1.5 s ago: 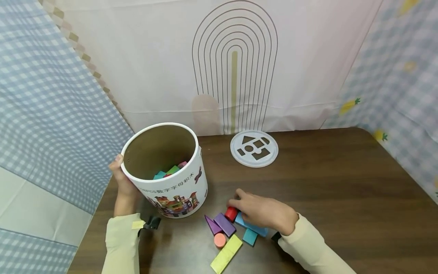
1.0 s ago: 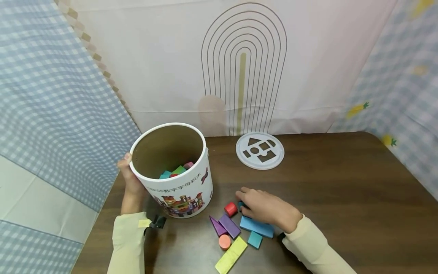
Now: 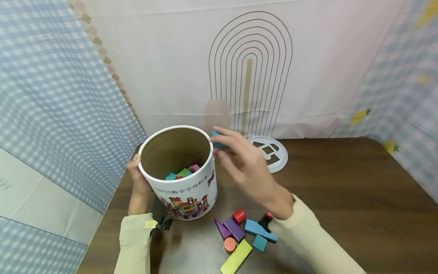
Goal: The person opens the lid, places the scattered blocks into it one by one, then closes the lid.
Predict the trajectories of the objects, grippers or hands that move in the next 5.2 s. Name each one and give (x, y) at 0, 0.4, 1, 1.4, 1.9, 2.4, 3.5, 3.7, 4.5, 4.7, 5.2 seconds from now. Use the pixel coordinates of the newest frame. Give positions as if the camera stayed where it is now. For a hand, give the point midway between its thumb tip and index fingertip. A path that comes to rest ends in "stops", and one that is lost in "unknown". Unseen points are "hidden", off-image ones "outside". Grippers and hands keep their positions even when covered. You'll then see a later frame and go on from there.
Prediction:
small teal-blue block: (218, 140) (178, 150) hidden hidden hidden hidden hidden hidden hidden hidden hidden
small red block: (239, 216) (239, 216) (239, 216) (239, 216) (237, 214) (235, 212) (200, 156) (175, 144) hidden hidden hidden
right hand: (215, 150) (175, 155) (175, 178) (180, 169) (227, 197) (235, 215) (188, 164) (175, 151) (185, 179) (174, 181) (165, 166)

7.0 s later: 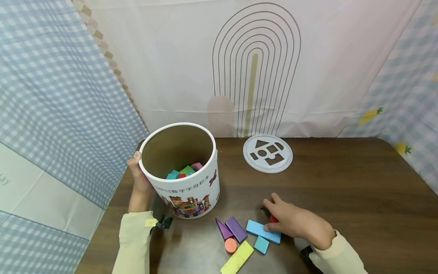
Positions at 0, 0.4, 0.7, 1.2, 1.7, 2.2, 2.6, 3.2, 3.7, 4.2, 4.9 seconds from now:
small red block: (274, 219) (270, 219) (270, 219) (256, 182) (170, 158) hidden hidden hidden hidden hidden hidden
long light blue block: (264, 231) (264, 231) (264, 231) (264, 231) (264, 231) (264, 231) (264, 231) (264, 231) (264, 231) (264, 231) (255, 236)
right hand: (264, 220) (265, 225) (266, 221) (243, 182) (167, 166) (178, 186) (179, 192) (176, 176) (240, 206) (258, 226) (257, 236)

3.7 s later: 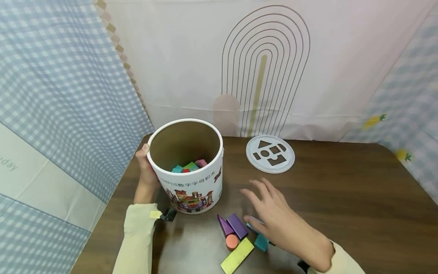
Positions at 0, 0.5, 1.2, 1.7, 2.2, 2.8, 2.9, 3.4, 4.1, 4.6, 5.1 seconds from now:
long light blue block: (252, 227) (252, 227) (260, 231) (264, 229) (256, 169) (184, 151) (184, 148) (188, 156) (192, 165) stops
right hand: (243, 204) (260, 224) (258, 233) (263, 229) (253, 172) (183, 150) (183, 148) (199, 164) (178, 146) (215, 173) (221, 227)

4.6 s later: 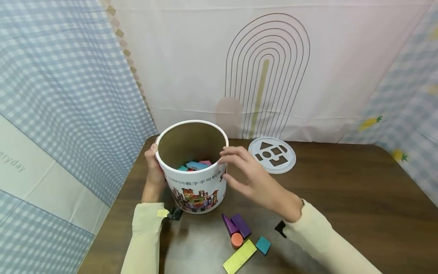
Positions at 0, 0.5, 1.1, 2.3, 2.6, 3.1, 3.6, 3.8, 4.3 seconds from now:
purple triangular block: (229, 225) (229, 225) hidden (189, 167) hidden hidden hidden hidden hidden
right hand: (223, 172) (227, 225) (227, 218) (189, 175) (198, 181) (183, 170) (201, 156) (222, 170) (241, 230)

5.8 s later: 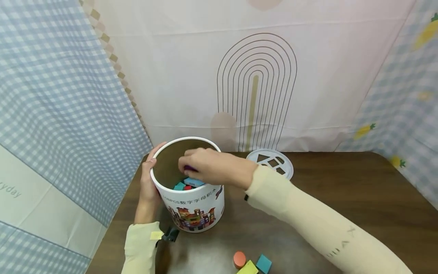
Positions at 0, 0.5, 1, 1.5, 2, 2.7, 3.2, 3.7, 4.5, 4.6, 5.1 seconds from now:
teal cube block: (264, 264) (264, 264) (264, 264) (264, 264) (264, 264) (262, 258) hidden hidden (192, 181) hidden hidden
right hand: (186, 174) (203, 185) (185, 186) (208, 183) (248, 242) (262, 256) (258, 228) (212, 186) (195, 188) (198, 187) (195, 189)

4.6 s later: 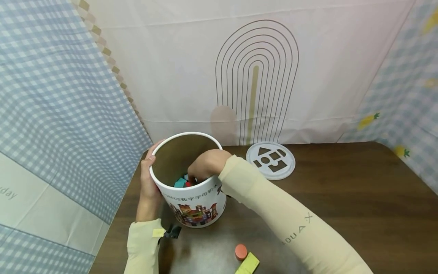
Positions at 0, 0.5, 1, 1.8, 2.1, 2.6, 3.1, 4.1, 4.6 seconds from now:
orange cylinder block: (241, 252) (241, 252) (241, 252) (241, 252) (240, 252) (243, 249) (243, 215) hidden hidden
long yellow block: (247, 265) (247, 265) (247, 265) (247, 265) (242, 271) (240, 273) (242, 269) stops
right hand: (199, 184) (195, 187) (182, 174) (239, 255) (244, 261) (244, 261) (240, 215) (194, 196) (169, 171)

